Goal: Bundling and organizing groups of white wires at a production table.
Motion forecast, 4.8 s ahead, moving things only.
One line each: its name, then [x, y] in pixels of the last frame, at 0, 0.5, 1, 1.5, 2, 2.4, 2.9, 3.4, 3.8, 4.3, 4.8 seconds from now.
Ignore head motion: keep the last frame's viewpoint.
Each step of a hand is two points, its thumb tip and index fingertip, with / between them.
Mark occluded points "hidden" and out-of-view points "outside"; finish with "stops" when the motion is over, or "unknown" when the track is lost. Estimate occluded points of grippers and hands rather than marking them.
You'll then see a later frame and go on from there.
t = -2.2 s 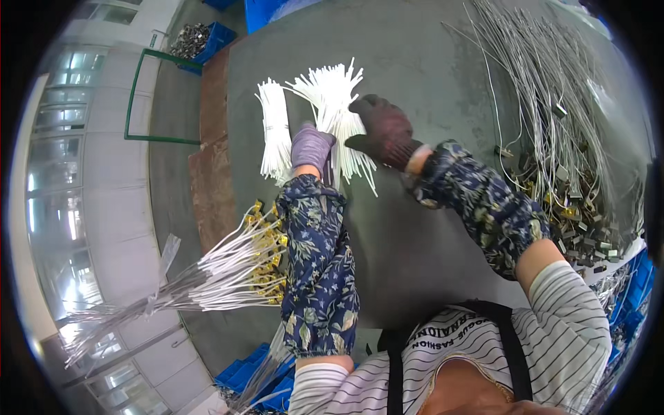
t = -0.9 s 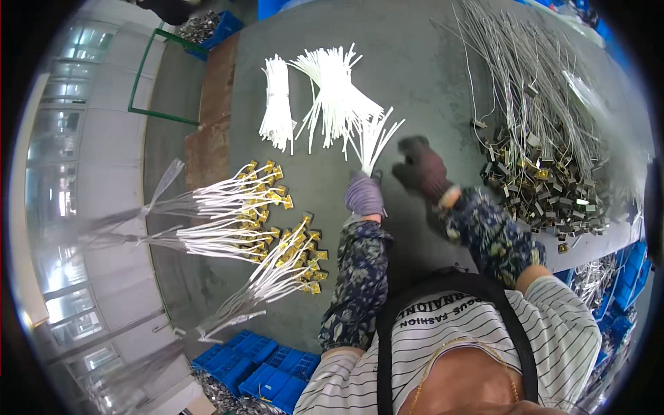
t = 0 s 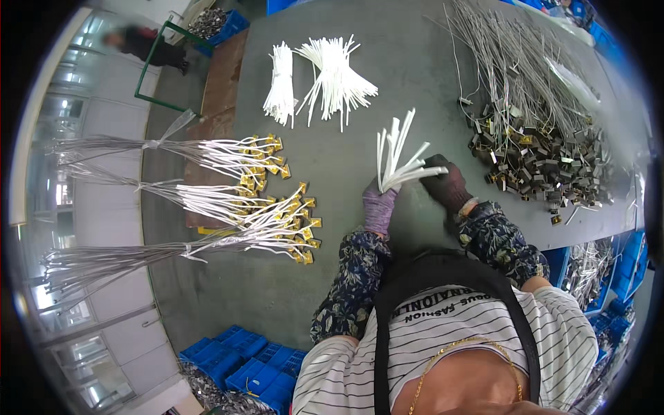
handful of white sleeving tubes: [394, 164] [362, 155] [399, 175] [388, 131] [440, 165] [437, 164] [392, 82] [419, 144] [431, 147] [419, 139] [480, 200]
wire with metal end block: [456, 64] [456, 64] [451, 69] [435, 139] [463, 206] [457, 249] [457, 258] [447, 239] [422, 164] [417, 148] [413, 133]
wire with metal end block: hidden hidden hidden hidden hidden hidden hidden hidden hidden [484, 166] [490, 226]
left hand: [400, 180]/[397, 177] [405, 178]/[402, 179] [370, 187]/[368, 175] [405, 177]/[404, 184] [448, 195]/[455, 205] [451, 190]/[455, 194] [423, 113]/[429, 116] [437, 178]/[442, 183] [418, 189]/[411, 198] [427, 187]/[425, 195] [479, 234]/[479, 242]
right hand: [426, 173]/[425, 163] [431, 176]/[422, 181] [464, 126]/[469, 124] [446, 185]/[443, 189] [444, 292]/[439, 288] [441, 339]/[446, 333] [455, 339]/[454, 339] [455, 321]/[456, 319] [433, 252]/[448, 233] [479, 204]/[491, 199] [445, 314]/[447, 305]

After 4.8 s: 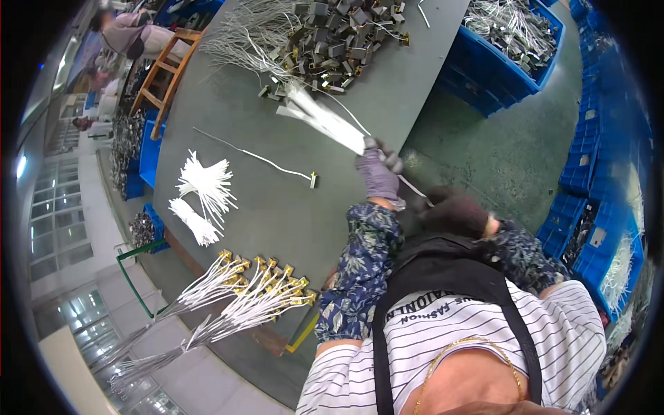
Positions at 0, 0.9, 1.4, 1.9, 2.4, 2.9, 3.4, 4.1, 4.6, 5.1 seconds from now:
handful of white sleeving tubes: [330, 124] [195, 135] [210, 150] [281, 127] [175, 178] [331, 118] [280, 136] [273, 155] [248, 126] [361, 116]
wire with metal end block: [358, 124] [389, 160] [373, 167] [373, 165] [332, 179] [348, 160] [249, 144] [253, 156] stops
wire with metal end block: hidden hidden hidden hidden hidden hidden hidden [315, 107] [389, 168] [398, 156]
left hand: [366, 139]/[377, 142] [231, 117]/[241, 111] [241, 135]/[250, 132] [326, 145]/[334, 146] [207, 160]/[215, 156] [356, 176]/[346, 174] [302, 169]/[309, 176] [312, 157]/[327, 152] [288, 119]/[298, 116] [389, 155]/[395, 149]
right hand: [425, 218]/[420, 209] [491, 229]/[492, 233] [489, 229]/[489, 231] [466, 214]/[465, 218] [479, 217]/[481, 222] [452, 204]/[455, 210] [338, 194]/[337, 165] [346, 126]/[350, 128] [499, 242]/[503, 238] [487, 228]/[492, 225]

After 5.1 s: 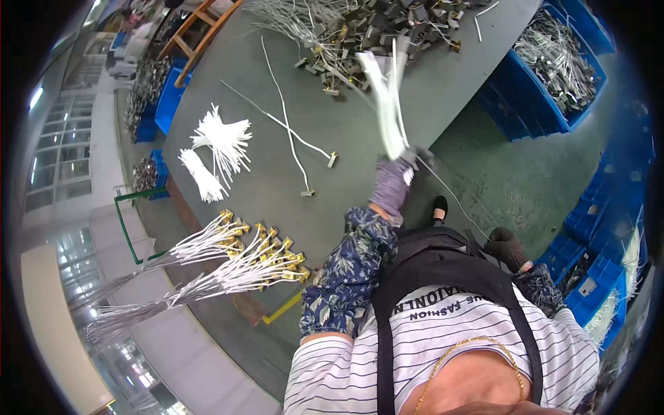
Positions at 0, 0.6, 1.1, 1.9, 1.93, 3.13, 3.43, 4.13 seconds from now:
handful of white sleeving tubes: [389, 109] [218, 130] [388, 115] [299, 121] [302, 121] [254, 135] [261, 140] [287, 103]
wire with metal end block: [417, 156] [375, 177] [400, 158] [285, 118] stops
wire with metal end block: hidden hidden hidden hidden hidden hidden [296, 67] [392, 157]
left hand: [409, 153]/[417, 148] [253, 119]/[262, 118] [388, 166]/[384, 157] [303, 156]/[298, 164] [305, 156]/[300, 164] [283, 156]/[291, 163] [296, 141]/[308, 141] [334, 106]/[344, 106]
right hand: [488, 245]/[493, 244] [487, 249]/[492, 246] [485, 243]/[488, 240] [343, 212]/[340, 185] [339, 211]/[336, 186] [328, 126]/[332, 100] [349, 114]/[349, 99] [488, 257]/[489, 260]

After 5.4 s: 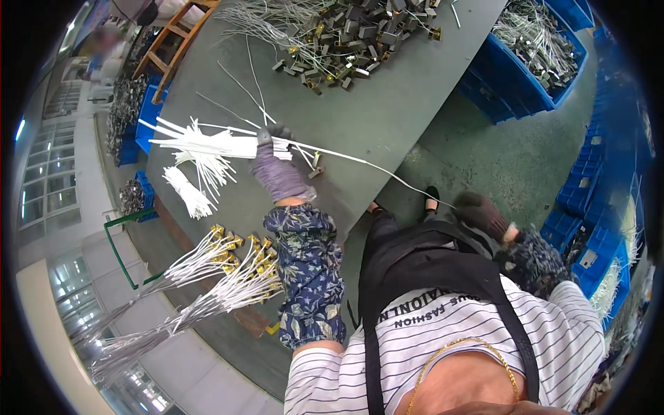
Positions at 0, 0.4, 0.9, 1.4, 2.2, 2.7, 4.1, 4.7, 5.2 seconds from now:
handful of white sleeving tubes: [223, 145] [268, 114] [315, 103] [288, 121] [242, 94] [252, 120] [351, 130] [323, 87] [319, 95]
wire with metal end block: [332, 154] [284, 116] stops
wire with metal end block: hidden hidden hidden [326, 66] [409, 160] [355, 150] [291, 129] stops
wire with metal end block: hidden hidden hidden hidden hidden hidden [363, 103] [418, 153] [433, 168]
left hand: [279, 131]/[288, 130] [296, 145]/[298, 154] [351, 123]/[363, 125] [333, 142]/[343, 147] [290, 90]/[300, 87] [314, 135]/[321, 135] [377, 151]/[390, 155] [347, 95]/[357, 98] [358, 108]/[361, 115]
right hand: [455, 208]/[453, 208] [332, 121]/[342, 92] [403, 148]/[410, 147] [358, 85]/[357, 78] [496, 240]/[498, 249] [465, 201]/[465, 206] [405, 149]/[407, 136] [490, 251]/[490, 253] [511, 262]/[511, 266]

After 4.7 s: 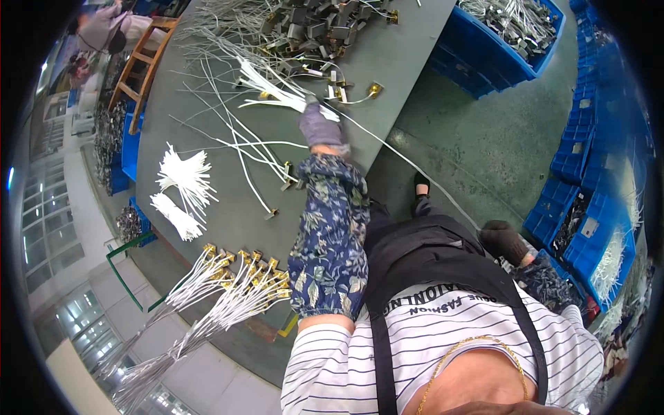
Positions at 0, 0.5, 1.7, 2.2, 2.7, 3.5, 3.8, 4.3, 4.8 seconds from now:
handful of white sleeving tubes: [282, 95] [276, 107] [228, 156] [250, 141] [302, 108] [238, 119] [243, 119] [331, 121] [287, 132]
wire with metal end block: [389, 146] [407, 160] [305, 160] hidden hidden hidden hidden hidden hidden
wire with metal end block: [311, 88] [311, 88] [311, 88] [300, 101] [415, 166] [409, 177] [406, 179] [394, 162] [279, 149]
left hand: [307, 99]/[318, 100] [317, 112]/[323, 118] [292, 157]/[300, 161] [292, 155]/[303, 158] [336, 115]/[345, 112] [275, 110]/[287, 109] [280, 112]/[289, 113] [368, 148]/[377, 148] [329, 160]/[321, 166]
right hand: [481, 236]/[481, 237] [506, 242]/[506, 246] [423, 185]/[420, 179] [372, 128]/[377, 117] [498, 236]/[502, 236] [505, 235]/[505, 235] [503, 233]/[503, 234] [491, 225]/[489, 224] [357, 182]/[349, 149]

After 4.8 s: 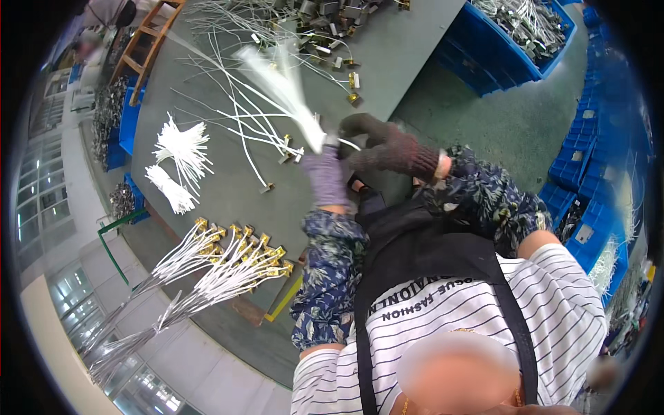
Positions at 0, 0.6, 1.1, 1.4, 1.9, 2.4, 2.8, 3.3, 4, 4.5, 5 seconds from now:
handful of white sleeving tubes: [293, 102] [292, 109] [270, 89] [235, 90] [226, 122] [236, 111] [318, 99] [238, 87] [231, 116] [236, 112] [312, 102]
wire with metal end block: hidden [311, 72] [406, 150] [403, 155] [338, 145] [268, 79] stops
wire with metal end block: hidden hidden hidden hidden hidden [299, 54] [358, 110] [406, 148] [337, 133] [265, 106] [265, 106]
wire with metal end block: hidden hidden hidden hidden hidden hidden hidden hidden hidden [295, 55] [356, 110]
left hand: [333, 133]/[323, 139] [324, 114]/[339, 113] [314, 95]/[322, 94] [286, 85]/[296, 84] [293, 120]/[304, 123] [280, 129]/[288, 136] [349, 105]/[359, 104] [278, 78]/[293, 76] [297, 115]/[309, 119] [271, 132]/[279, 139] [341, 118]/[357, 120]
right hand: [360, 156]/[354, 123] [377, 108]/[379, 103] [497, 226]/[499, 228] [492, 220]/[493, 222] [449, 176]/[448, 173] [347, 90]/[353, 74] [429, 177]/[430, 166] [495, 223]/[497, 217] [448, 178]/[446, 163] [345, 62]/[353, 50] [442, 190]/[440, 189]

